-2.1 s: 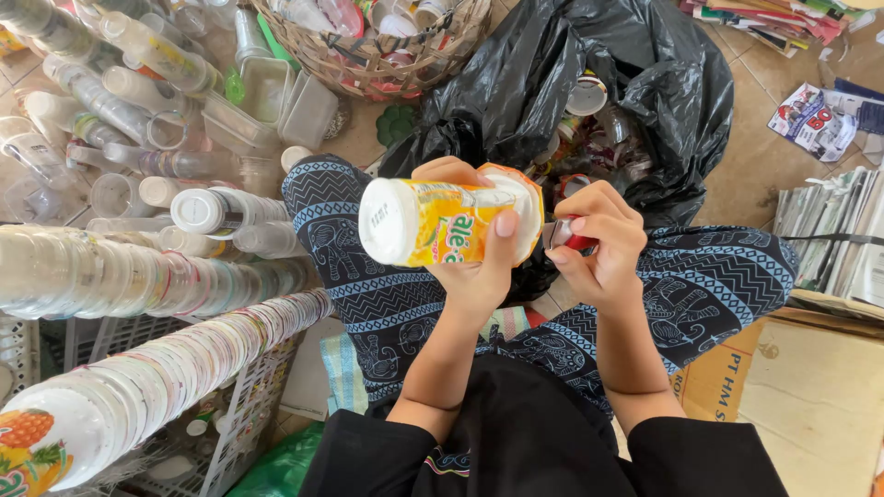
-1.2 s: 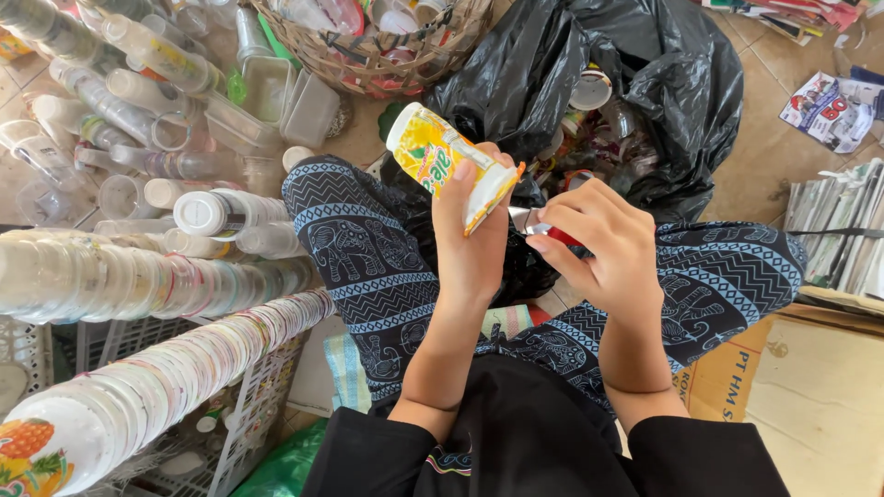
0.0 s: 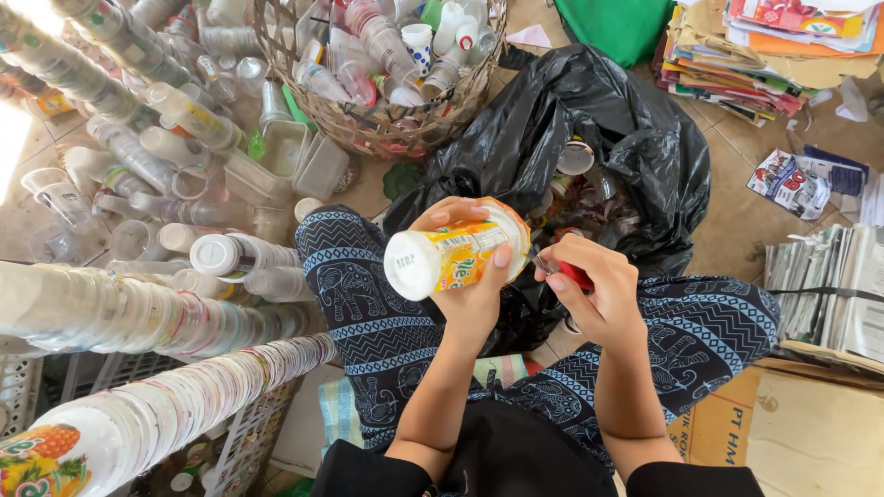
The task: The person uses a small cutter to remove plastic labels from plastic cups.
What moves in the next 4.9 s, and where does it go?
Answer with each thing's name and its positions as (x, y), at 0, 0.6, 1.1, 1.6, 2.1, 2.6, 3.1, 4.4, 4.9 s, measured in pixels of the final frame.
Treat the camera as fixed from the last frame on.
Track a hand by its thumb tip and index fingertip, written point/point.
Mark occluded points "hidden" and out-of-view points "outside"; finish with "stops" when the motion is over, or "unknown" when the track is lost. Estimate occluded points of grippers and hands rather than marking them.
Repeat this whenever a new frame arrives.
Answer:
white plastic cup with yellow label: (456, 253) (476, 264) (463, 262) (477, 269) (482, 270) (491, 252) (458, 234) (472, 231) (486, 239)
red cutter knife: (569, 272) (564, 267) (559, 266) (573, 264) (580, 265) (576, 253) (536, 253) (552, 248) (568, 249)
left hand: (517, 243)/(451, 219) (532, 255)/(466, 240) (516, 250)/(457, 244) (533, 259)/(469, 247) (549, 265)/(474, 244) (538, 265)/(473, 219) (528, 242)/(427, 199) (532, 242)/(449, 187) (538, 254)/(451, 181)
right hand: (548, 273)/(538, 254) (561, 269)/(536, 256) (542, 272)/(530, 242) (559, 271)/(544, 241) (571, 266)/(552, 240) (570, 258)/(551, 244) (525, 260)/(516, 241) (546, 249)/(530, 245) (562, 248)/(543, 246)

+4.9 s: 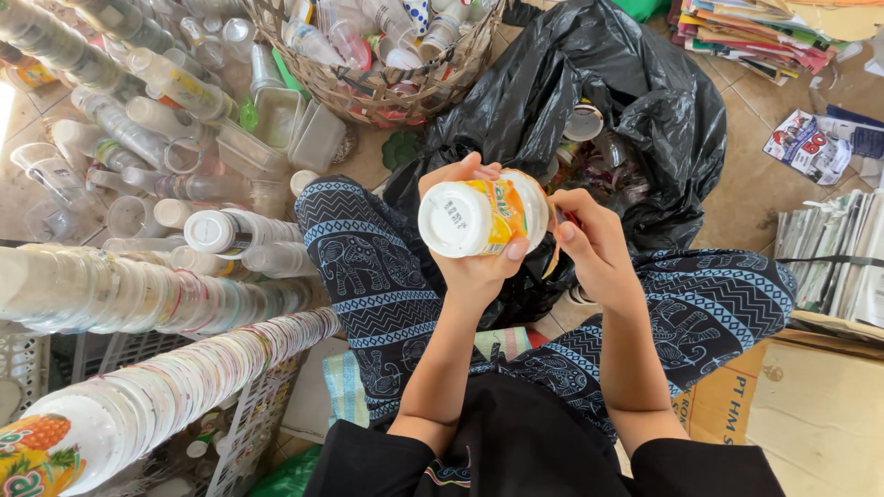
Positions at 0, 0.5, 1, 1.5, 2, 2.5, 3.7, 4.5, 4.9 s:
white plastic cup with yellow label: (483, 215) (496, 222) (469, 203) (468, 236) (462, 238) (456, 239) (467, 206) (455, 215) (467, 216)
red cutter knife: (570, 224) (572, 222) (559, 221) (553, 231) (551, 232) (547, 233) (555, 225) (555, 234) (563, 236)
thin orange strip of plastic film: (554, 257) (568, 251) (528, 257) (536, 278) (524, 273) (528, 289) (528, 269) (536, 276) (542, 281)
left hand: (538, 231)/(445, 153) (539, 253)/(449, 152) (489, 255)/(422, 146) (511, 268)/(426, 162) (496, 278)/(454, 177) (472, 285)/(465, 184) (527, 206)/(416, 162) (511, 212)/(422, 161) (521, 225)/(445, 168)
right hand: (565, 223)/(544, 221) (571, 218)/(546, 217) (551, 227)/(536, 212) (543, 235)/(528, 221) (539, 237)/(525, 225) (543, 239)/(522, 226) (546, 227)/(535, 211) (546, 242)/(530, 228) (554, 244)/(537, 230)

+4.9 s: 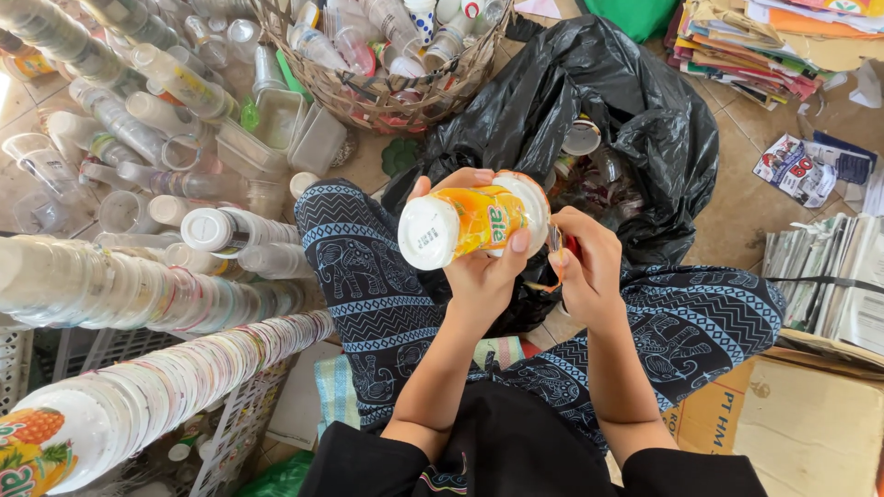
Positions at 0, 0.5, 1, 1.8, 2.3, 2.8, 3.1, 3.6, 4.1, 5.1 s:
white plastic cup with yellow label: (474, 221) (471, 220) (479, 224) (489, 236) (486, 237) (506, 261) (503, 250) (488, 223) (484, 241) (468, 255)
red cutter knife: (566, 244) (565, 245) (569, 242) (575, 240) (575, 241) (580, 240) (582, 235) (578, 240) (574, 247) (559, 251)
thin orange strip of plastic film: (546, 287) (542, 296) (553, 297) (586, 293) (587, 284) (573, 292) (624, 292) hidden hidden hidden
left hand: (526, 231)/(454, 172) (518, 231)/(418, 172) (525, 229)/(447, 164) (543, 244)/(435, 187) (538, 254)/(434, 183) (555, 285)/(468, 200) (553, 278)/(469, 192) (533, 250)/(427, 168) (540, 266)/(430, 179) (527, 263)/(439, 207)
right hand: (558, 251)/(540, 237) (553, 248)/(538, 228) (556, 248)/(542, 226) (562, 249)/(554, 229) (566, 250)/(551, 239) (581, 248)/(556, 238) (582, 246)/(565, 231) (573, 251)/(550, 236) (563, 256)/(549, 235) (543, 257)/(530, 239)

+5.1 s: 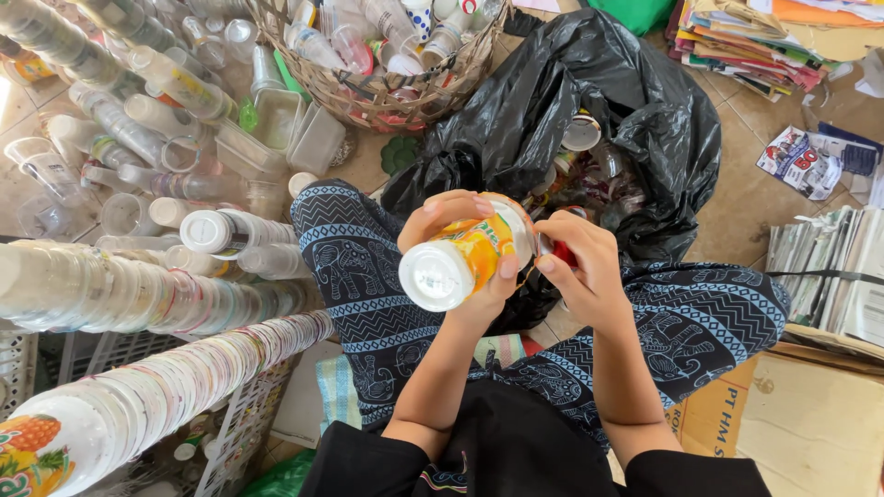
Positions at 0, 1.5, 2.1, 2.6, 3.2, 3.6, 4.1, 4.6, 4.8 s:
white plastic cup with yellow label: (467, 255) (479, 261) (486, 259) (480, 257) (480, 261) (487, 257) (487, 257) (472, 231) (459, 223)
red cutter knife: (558, 250) (567, 247) (569, 248) (567, 246) (571, 246) (575, 247) (577, 242) (568, 238) (555, 249)
thin orange strip of plastic film: hidden (598, 284) hidden hidden (552, 272) (555, 262) (563, 263) (541, 265) (525, 266)
left hand: (525, 263)/(437, 206) (535, 276)/(447, 186) (543, 279)/(459, 189) (531, 277)/(443, 188) (534, 280)/(450, 190) (547, 283)/(468, 186) (539, 290)/(467, 194) (531, 236)/(451, 183) (517, 245)/(436, 187)
right hand: (542, 256)/(529, 238) (563, 249)/(537, 241) (564, 254)/(535, 240) (559, 255)/(535, 236) (563, 253)/(541, 241) (567, 252)/(550, 237) (568, 250)/(543, 233) (557, 244)/(544, 225) (536, 258)/(532, 233)

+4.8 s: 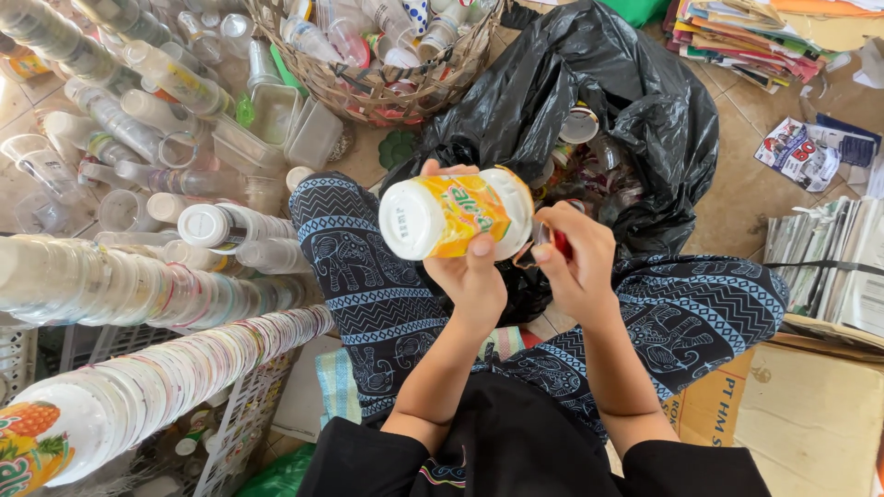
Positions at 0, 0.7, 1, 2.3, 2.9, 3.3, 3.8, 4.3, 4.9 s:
white plastic cup with yellow label: (457, 214) (462, 234) (459, 234) (480, 229) (475, 227) (485, 228) (471, 228) (461, 210) (457, 212)
red cutter knife: (554, 239) (552, 243) (551, 242) (570, 234) (566, 226) (568, 227) (560, 229) (549, 233) (545, 230)
thin orange strip of plastic film: (524, 257) (526, 280) (523, 275) (541, 272) (539, 265) (545, 268) (536, 269) (514, 264) (507, 257)
left hand: (515, 235)/(434, 179) (496, 256)/(445, 206) (492, 250)/(455, 214) (519, 263)/(458, 174) (533, 274)/(453, 183) (542, 260)/(455, 172) (536, 245)/(449, 188) (497, 237)/(436, 168) (497, 222)/(438, 167)
right hand: (535, 248)/(531, 223) (536, 250)/(527, 228) (534, 251)/(525, 228) (558, 241)/(544, 228) (556, 232)/(539, 229) (562, 230)/(542, 226) (548, 235)/(536, 226) (529, 239)/(528, 224) (532, 233)/(530, 235)

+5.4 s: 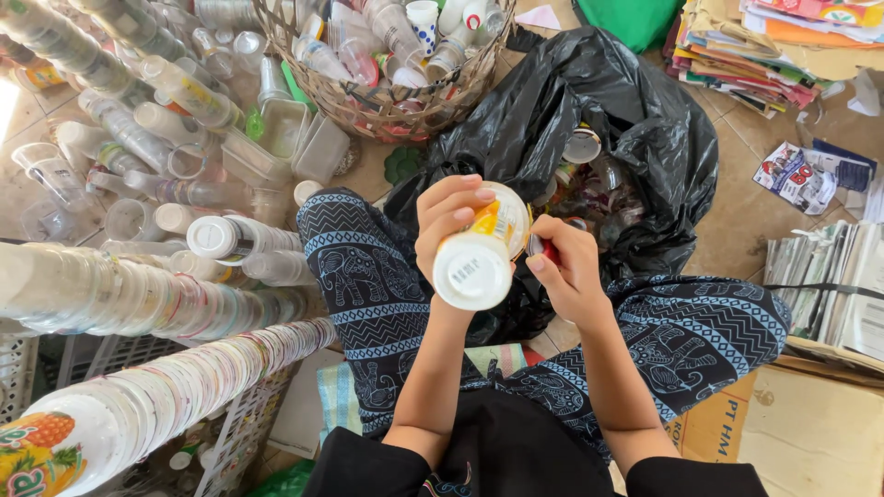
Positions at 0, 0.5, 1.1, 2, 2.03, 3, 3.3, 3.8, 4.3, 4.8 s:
white plastic cup with yellow label: (482, 244) (508, 239) (515, 239) (402, 185) (403, 183) (506, 185) (540, 209) (678, 184) (606, 163) (520, 216)
red cutter knife: (546, 250) (575, 224) (585, 228) (528, 192) (528, 193) (633, 238) (648, 253) (733, 253) (690, 235) (606, 253)
left hand: (524, 264)/(473, 215) (525, 260)/(505, 198) (536, 260)/(517, 198) (432, 202)/(389, 154) (430, 202)/(390, 153) (476, 187)/(520, 174) (458, 196)/(535, 164) (437, 202)/(550, 177) (498, 198)/(551, 161) (519, 192)/(526, 180)
right hand: (530, 256)/(529, 253) (532, 229)/(563, 233) (533, 233)/(578, 233) (488, 199)/(524, 205) (487, 200)/(522, 205) (566, 211)/(622, 241) (598, 218)/(643, 254) (703, 209)/(752, 239) (646, 210)/(693, 227) (553, 253)/(599, 265)

